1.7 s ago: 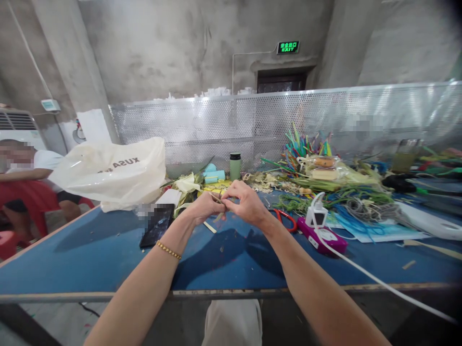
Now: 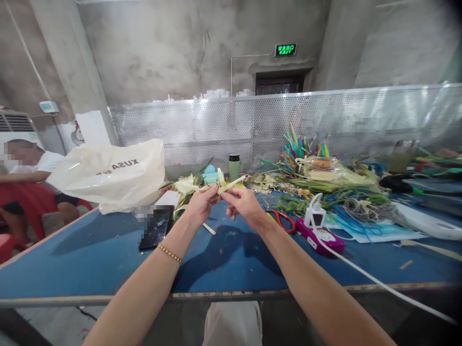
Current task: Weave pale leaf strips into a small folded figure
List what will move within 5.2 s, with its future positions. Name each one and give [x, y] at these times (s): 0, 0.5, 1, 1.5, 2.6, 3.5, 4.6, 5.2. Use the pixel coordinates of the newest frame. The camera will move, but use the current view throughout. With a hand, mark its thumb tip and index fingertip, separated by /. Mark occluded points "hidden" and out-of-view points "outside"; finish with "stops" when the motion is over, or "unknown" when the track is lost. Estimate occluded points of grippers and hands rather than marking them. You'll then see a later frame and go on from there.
left hand: [219, 186]/[219, 188] [221, 187]/[220, 192] [219, 186]/[220, 187] [221, 185]/[222, 187] [228, 193]/[229, 188] [225, 193]/[221, 192] [229, 196]/[227, 200] [230, 194]/[229, 197]
right hand: [220, 194]/[220, 199] [220, 193]/[226, 200] [229, 185]/[232, 194] [233, 185]/[236, 190] [229, 185]/[233, 190] [236, 180]/[237, 192] [229, 189]/[231, 196] [233, 187]/[233, 193]

